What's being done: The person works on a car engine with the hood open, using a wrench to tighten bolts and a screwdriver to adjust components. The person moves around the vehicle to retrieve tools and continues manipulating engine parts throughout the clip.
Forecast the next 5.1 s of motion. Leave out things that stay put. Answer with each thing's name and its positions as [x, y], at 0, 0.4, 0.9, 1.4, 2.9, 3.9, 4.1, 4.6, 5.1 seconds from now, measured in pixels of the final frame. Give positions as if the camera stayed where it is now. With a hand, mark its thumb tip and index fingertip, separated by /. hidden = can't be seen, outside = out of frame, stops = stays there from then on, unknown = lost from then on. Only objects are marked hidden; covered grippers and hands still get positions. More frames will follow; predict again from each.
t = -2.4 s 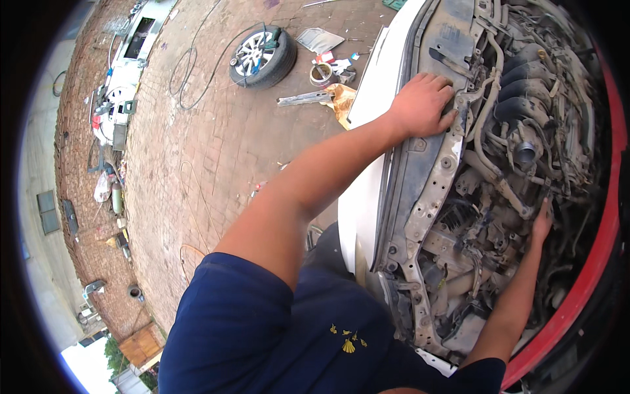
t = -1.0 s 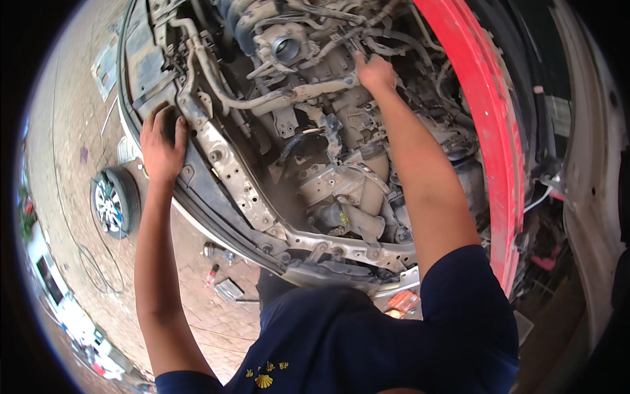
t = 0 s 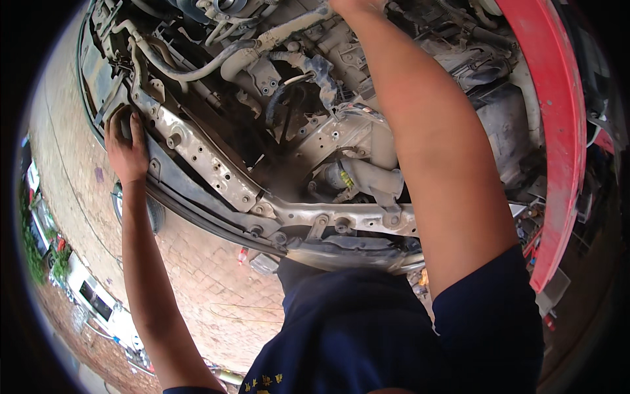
ratchet wrench with teal handle: hidden hidden outside outside [328, 296] [333, 327] [339, 332] [327, 319] [316, 308]
short steel socket extension: hidden hidden hidden hidden hidden [316, 318] [267, 298] [207, 278] [192, 266]
left hand: [133, 113]/[126, 106] [135, 112]/[128, 105] [136, 114]/[128, 107] [137, 115]/[129, 107] [247, 249]/[253, 213] [329, 329]/[329, 319] [337, 334]/[334, 323] [327, 323]/[325, 312] [315, 313]/[313, 301]
right hand: outside outside outside outside [318, 312]/[326, 298] [312, 324]/[311, 314] [270, 298]/[265, 293] [213, 280]/[207, 273] [198, 267]/[192, 260]

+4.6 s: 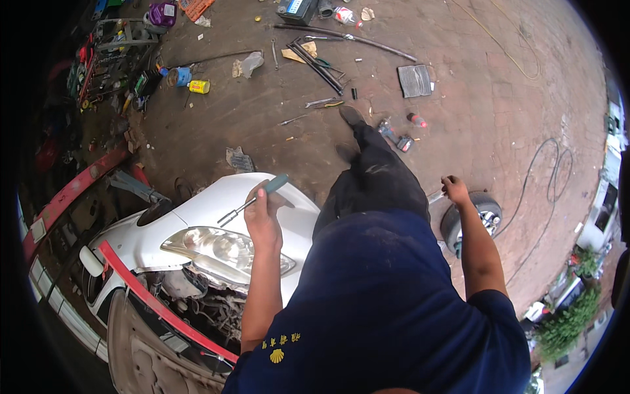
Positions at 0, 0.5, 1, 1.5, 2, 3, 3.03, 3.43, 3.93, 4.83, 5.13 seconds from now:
ratchet wrench with teal handle: [256, 199] [266, 212] [253, 218] [254, 254] [273, 269] [299, 311] [296, 310] [251, 303] [223, 247] [136, 119] [111, 105]
short steel socket extension: [445, 183] [441, 205] [425, 146] [353, 44] [313, 114] [243, 274] [243, 274] [247, 256] [400, 62] [366, 54] [241, 15]
left hand: [259, 188]/[267, 181] [271, 204]/[278, 196] [256, 209]/[261, 200] [249, 247]/[256, 238] [265, 264]/[270, 253] [292, 310]/[299, 302] [289, 309]/[297, 301] [247, 296]/[246, 289] [223, 236]/[219, 228] [141, 105]/[144, 101] [115, 93]/[119, 91]
right hand: [441, 176]/[441, 182] [438, 200]/[436, 207] [419, 141]/[420, 147] [347, 46]/[353, 49] [293, 88]/[302, 84] [245, 277]/[239, 270] [246, 277]/[239, 270] [247, 261]/[246, 252] [391, 65]/[403, 62] [359, 52]/[367, 59] [238, 16]/[252, 17]

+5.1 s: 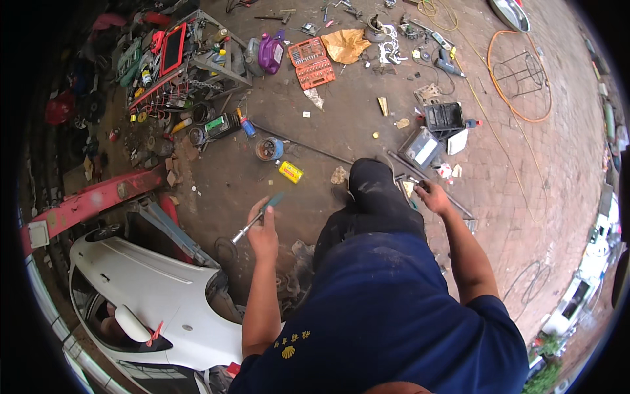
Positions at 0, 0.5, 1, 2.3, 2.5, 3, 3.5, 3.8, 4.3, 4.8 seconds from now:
ratchet wrench with teal handle: [257, 218] [282, 269] [286, 209] hidden hidden [312, 209] [320, 159] [321, 148] [324, 185] [317, 233]
short steel socket extension: [413, 181] [378, 86] [331, 54] [325, 54] [321, 62] [321, 54] [334, 50] [317, 57] [294, 112] [261, 122]
left hand: [271, 208]/[268, 200] [296, 263]/[290, 258] [295, 202]/[293, 218] unknown
right hand: [416, 189]/[420, 189] [372, 84]/[381, 87] [331, 54]/[338, 56] [328, 51]/[328, 53] [323, 58]/[328, 59] [317, 59]/[323, 59] [337, 48]/[338, 51] [320, 50]/[320, 52] [293, 105]/[304, 99] [267, 115]/[271, 114]

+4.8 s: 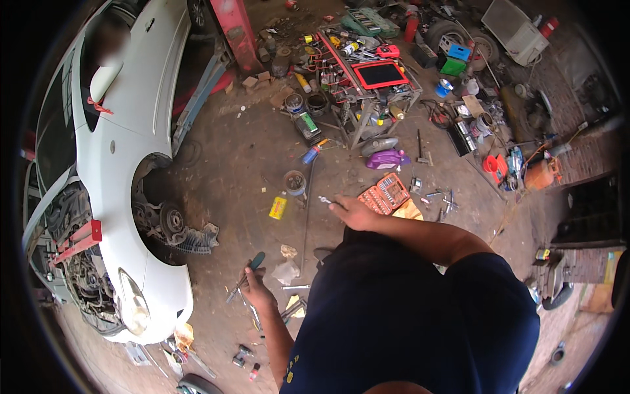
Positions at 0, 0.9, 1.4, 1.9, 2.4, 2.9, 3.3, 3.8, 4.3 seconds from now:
ratchet wrench with teal handle: [246, 277] [247, 252] [279, 164] [268, 191] [282, 227] [268, 227] [260, 250] [259, 276] [278, 275]
short steel socket extension: [325, 200] [401, 211] [413, 214] [406, 140] [391, 110] [418, 150] [415, 207] [408, 207] [414, 205]
small dark-handled tool: hidden hidden hidden hidden [390, 112] [417, 167] [418, 218] [411, 219] [417, 215]
left hand: [247, 269]/[251, 260] [251, 242]/[255, 243] [283, 159]/[286, 166] [274, 182]/[276, 190] [289, 217]/[290, 223] [277, 219]/[279, 225] [269, 243]/[271, 247] [268, 268]/[268, 274] [286, 267]/[285, 271]
right hand: [333, 208]/[334, 206] [406, 216]/[407, 217] [413, 214]/[416, 218] [403, 140]/[403, 145] [392, 107]/[390, 115] [415, 149]/[413, 152] [412, 203]/[412, 212] [409, 203]/[406, 210] [415, 201]/[412, 209]

